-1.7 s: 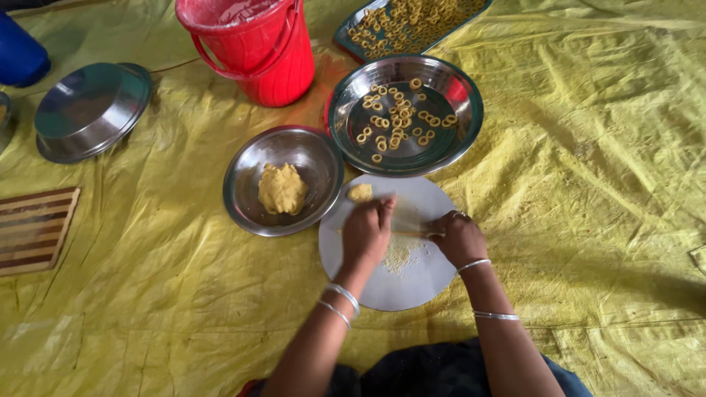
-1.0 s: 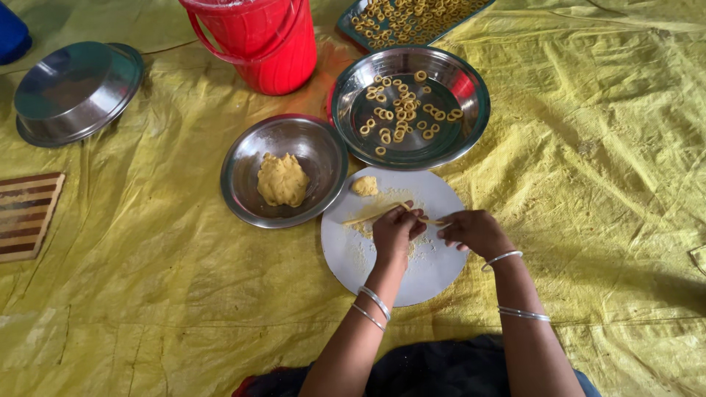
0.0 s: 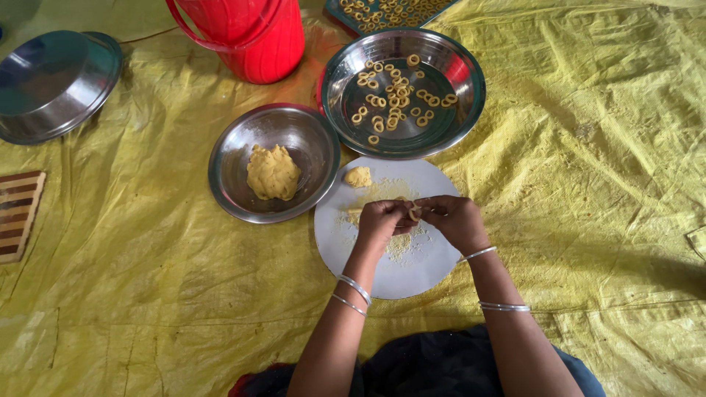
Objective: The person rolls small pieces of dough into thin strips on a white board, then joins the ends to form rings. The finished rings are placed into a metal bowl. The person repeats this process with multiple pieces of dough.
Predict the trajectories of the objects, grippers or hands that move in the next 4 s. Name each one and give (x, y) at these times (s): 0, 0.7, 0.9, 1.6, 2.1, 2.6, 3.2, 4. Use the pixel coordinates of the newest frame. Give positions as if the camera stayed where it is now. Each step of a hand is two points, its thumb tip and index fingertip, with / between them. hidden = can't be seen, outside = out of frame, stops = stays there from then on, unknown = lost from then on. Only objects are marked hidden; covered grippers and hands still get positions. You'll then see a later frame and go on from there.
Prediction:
thin dough strip: (353, 211) (355, 209) (357, 210) (363, 212) (385, 213) (380, 212) (402, 209) (406, 207)
small dough ring: (415, 213) (413, 223) (410, 226) (405, 227) (413, 120) hidden hidden hidden
left hand: (406, 205)/(414, 208) (407, 215)/(408, 224) (409, 214)/(410, 224) (403, 214)/(407, 227) (420, 124)/(408, 131) (412, 214)/(418, 226) (390, 206)/(391, 203) (406, 210)/(402, 193)

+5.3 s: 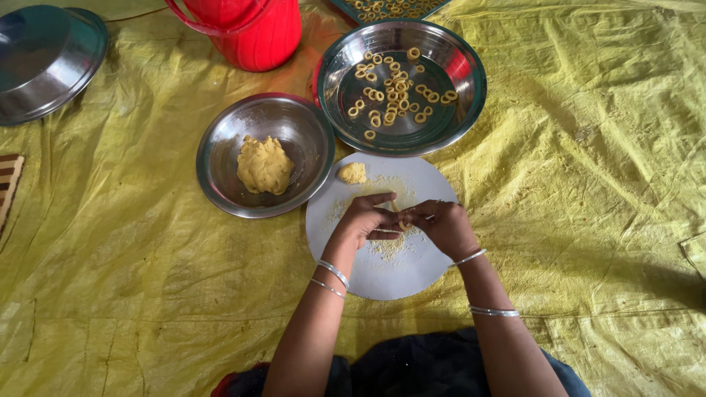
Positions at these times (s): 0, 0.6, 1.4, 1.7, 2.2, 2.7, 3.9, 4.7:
thin dough strip: (397, 213) (399, 222) (404, 224) (404, 224) (399, 220) hidden hidden (412, 217)
small dough ring: hidden hidden (380, 230) (409, 139) (407, 134) stops
left hand: (399, 217)/(394, 197) (399, 224)/(393, 206) (390, 220)/(388, 210) (407, 101)/(394, 90) (382, 215)/(395, 214) (434, 225)/(414, 179) (440, 181)/(418, 141) (433, 195)/(409, 151)
right hand: (407, 218)/(409, 212) (405, 221)/(404, 215) (428, 213)/(428, 196) (433, 205)/(432, 192) (402, 231)/(412, 217) (445, 197)/(448, 178) (462, 187)/(479, 166) (466, 190)/(483, 169)

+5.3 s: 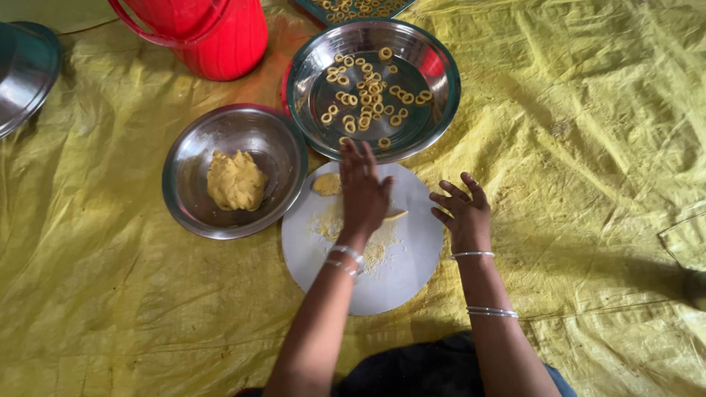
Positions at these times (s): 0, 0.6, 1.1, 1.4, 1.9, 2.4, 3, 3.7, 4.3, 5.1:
thin dough strip: (388, 217) (390, 215) hidden hidden hidden (376, 239) (387, 227) (376, 239) (380, 233) (392, 217)
left hand: (398, 169)/(362, 136) (409, 227)/(382, 184) (427, 225)/(393, 185) (429, 202)/(399, 162) (431, 199)/(398, 161) (380, 246)/(347, 201) (399, 250)/(378, 214) (419, 283)/(391, 241) (428, 274)/(403, 225) (432, 241)/(408, 197)

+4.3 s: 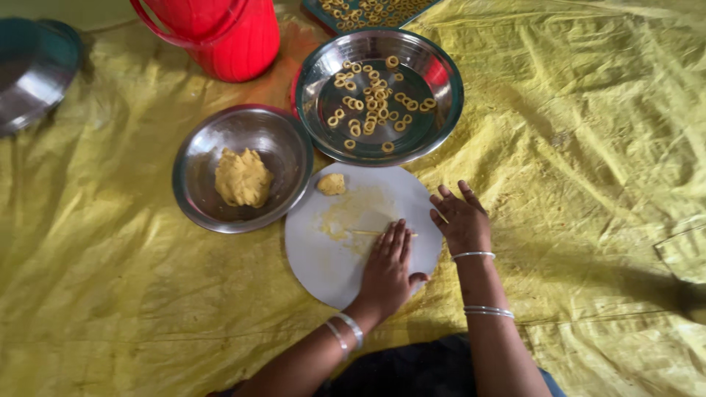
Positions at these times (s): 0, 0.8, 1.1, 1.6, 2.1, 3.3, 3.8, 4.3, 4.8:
thin dough strip: (381, 233) (392, 217) (400, 240) (396, 237) (393, 226) (391, 218) (398, 225) (379, 239) (373, 239)
left hand: (426, 275)/(403, 226) (431, 242)/(408, 199) (423, 285)/(399, 235) (409, 271)/(391, 225) (408, 250)/(387, 206) (405, 243)/(385, 201) (416, 247)/(391, 209) (400, 279)/(372, 237) (401, 291)/(379, 244)

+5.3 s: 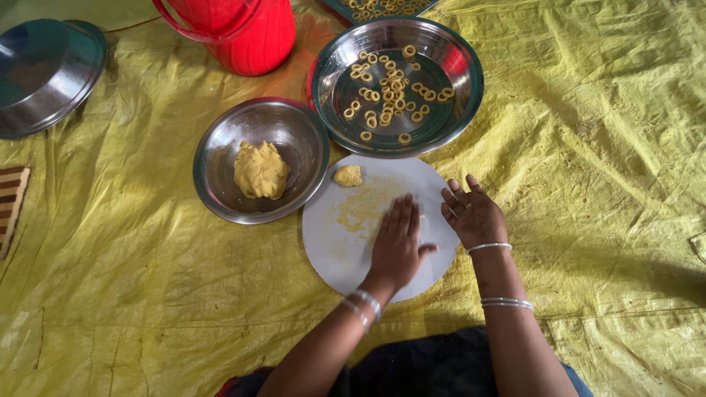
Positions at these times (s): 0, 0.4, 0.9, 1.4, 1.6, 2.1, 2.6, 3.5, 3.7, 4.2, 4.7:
thin dough strip: (397, 217) (390, 217) (391, 230) (377, 227) (373, 231) (374, 210) (384, 215) (391, 231) (390, 236) (400, 254) (423, 243)
small dough ring: hidden hidden hidden hidden hidden hidden hidden hidden hidden (385, 253) (374, 126)
left hand: (440, 248)/(412, 202) (404, 241)/(374, 201) (395, 268)/(377, 223) (397, 237)/(408, 251) (386, 227)/(391, 228) (382, 215)/(380, 203) (388, 227)/(391, 213) (388, 235)/(388, 238) (389, 233)/(390, 240) (389, 253)/(383, 252) (382, 129)/(383, 115)
right hand: (470, 191)/(467, 178) (465, 194)/(465, 178) (450, 201)/(456, 181) (412, 226)/(411, 224) (403, 239)/(403, 234) (409, 231)/(407, 221) (402, 225)/(400, 219) (395, 232)/(393, 220) (392, 237)/(385, 228) (400, 242)/(397, 237) (416, 224)/(413, 221)

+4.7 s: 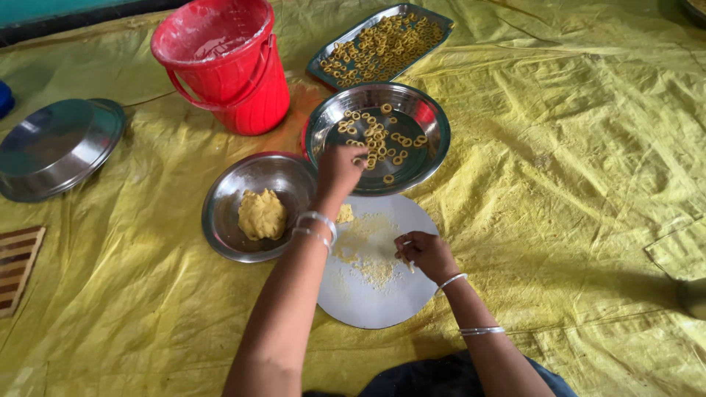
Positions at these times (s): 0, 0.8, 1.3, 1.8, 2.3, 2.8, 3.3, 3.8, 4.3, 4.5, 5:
thin dough strip: (409, 262) (393, 239) (389, 248) (385, 253) (385, 259) (377, 251) (345, 152) (336, 154) stops
small dough lump: (344, 213) (344, 213) (344, 213) (344, 213) (344, 213) (344, 213) (344, 213) (358, 217) (385, 242) (380, 251) (374, 249)
left hand: (366, 164)/(366, 152) (375, 242)/(381, 241) (385, 247)/(389, 253) (377, 250)/(381, 254) (381, 257)/(382, 258) (373, 251)/(376, 255) (351, 159)/(352, 151) (367, 225)/(361, 219) (381, 239)/(382, 242) (375, 245)/(378, 250) (367, 247)/(375, 251)
right hand: (401, 246)/(399, 244) (404, 237)/(402, 230) (392, 243)/(391, 227) (389, 246)/(385, 226) (386, 247)/(382, 231) (409, 229)/(413, 214) (411, 232)/(410, 218) (392, 238)/(392, 225) (383, 253)/(385, 227) (381, 263)/(378, 236) (385, 242)/(381, 232)

